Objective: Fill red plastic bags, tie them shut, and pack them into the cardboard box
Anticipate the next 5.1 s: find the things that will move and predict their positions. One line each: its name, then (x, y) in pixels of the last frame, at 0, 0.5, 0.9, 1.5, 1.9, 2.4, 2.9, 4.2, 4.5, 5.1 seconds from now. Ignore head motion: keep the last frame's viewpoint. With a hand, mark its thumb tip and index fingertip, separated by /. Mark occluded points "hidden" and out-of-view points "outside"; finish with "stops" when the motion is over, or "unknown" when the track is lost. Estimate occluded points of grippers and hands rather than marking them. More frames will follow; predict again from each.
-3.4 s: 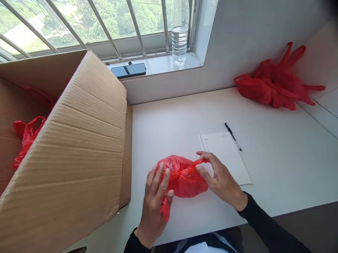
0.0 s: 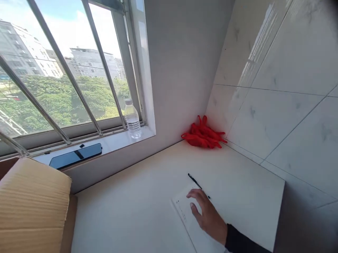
filled red plastic bag: (194, 141) (194, 137) (189, 174) outside outside outside outside outside outside outside
right hand: (193, 204)/(187, 199) (197, 141)/(198, 138) (203, 176)/(198, 175) (197, 248)/outside outside outside outside unknown

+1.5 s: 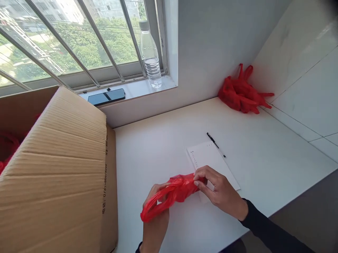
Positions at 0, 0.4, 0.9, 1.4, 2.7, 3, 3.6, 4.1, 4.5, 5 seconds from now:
filled red plastic bag: (178, 189) (175, 192) (175, 190) (177, 193) (174, 213) (168, 217) (159, 226) (161, 219) (161, 220) (161, 231)
left hand: (167, 193)/(171, 185) (169, 197)/(175, 185) (169, 202)/(173, 187) (171, 208)/(170, 189) (149, 220)/(153, 222) (149, 236)/(150, 227) (139, 240)/(148, 225) (146, 220)/(151, 230) (148, 225)/(152, 235) (159, 223)/(167, 234)
right hand: (198, 181)/(195, 183) (192, 188)/(189, 184) (191, 194)/(188, 185) (193, 196)/(193, 189) unknown

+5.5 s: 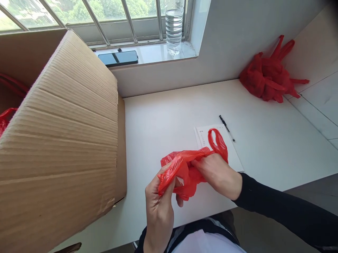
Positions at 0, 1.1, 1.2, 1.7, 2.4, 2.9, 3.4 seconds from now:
filled red plastic bag: (185, 172) (188, 165) (190, 165) (200, 187) (192, 172) (184, 171) (182, 168)
left hand: (172, 175)/(183, 179) (176, 181)/(162, 162) (174, 181)/(162, 165) (200, 196)/(206, 167) (208, 162)/(214, 182) (183, 150)/(196, 153) (170, 156)/(180, 148)
right hand: (197, 168)/(195, 174) (228, 144)/(228, 123) (229, 147)/(223, 134) (208, 187)/(200, 188) (211, 165)/(195, 130) (207, 165)/(211, 170) (183, 148)/(174, 150)

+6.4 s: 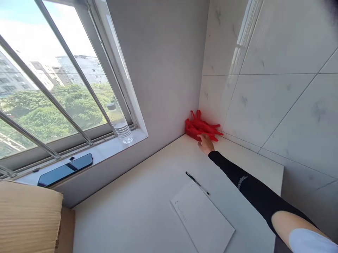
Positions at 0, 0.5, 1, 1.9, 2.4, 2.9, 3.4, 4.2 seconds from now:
filled red plastic bag: (193, 131) (195, 140) (188, 192) outside outside outside outside outside
right hand: (196, 140)/(197, 136) (197, 140)/(198, 138) (200, 183)/(199, 178) outside outside outside outside outside

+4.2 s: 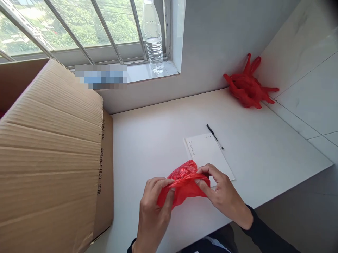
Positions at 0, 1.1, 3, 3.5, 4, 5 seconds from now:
filled red plastic bag: (184, 183) (180, 199) (171, 208) (170, 210) (170, 211) (175, 207)
left hand: (174, 188)/(175, 182) (135, 226)/(147, 230) (145, 207)/(142, 223) (137, 208)/(142, 232) (135, 206)/(140, 222) (150, 207)/(151, 219)
right hand: (198, 178)/(196, 176) (216, 237)/(207, 223) (175, 194)/(166, 197) (172, 196)/(164, 197) (188, 194)/(175, 194) (193, 186)/(184, 187)

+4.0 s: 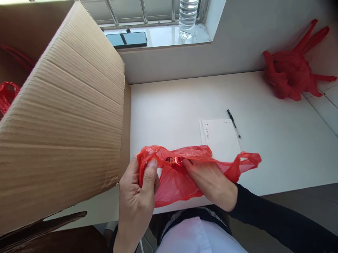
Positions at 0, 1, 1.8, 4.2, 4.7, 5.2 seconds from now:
filled red plastic bag: (181, 174) (185, 172) (184, 172) hidden (197, 162) (183, 168)
left hand: (154, 160)/(157, 174) (168, 163)/(167, 174) (159, 159)/(170, 163) unknown
right hand: (196, 167)/(184, 164) (202, 161)/(193, 161) (194, 162)/(194, 168) unknown

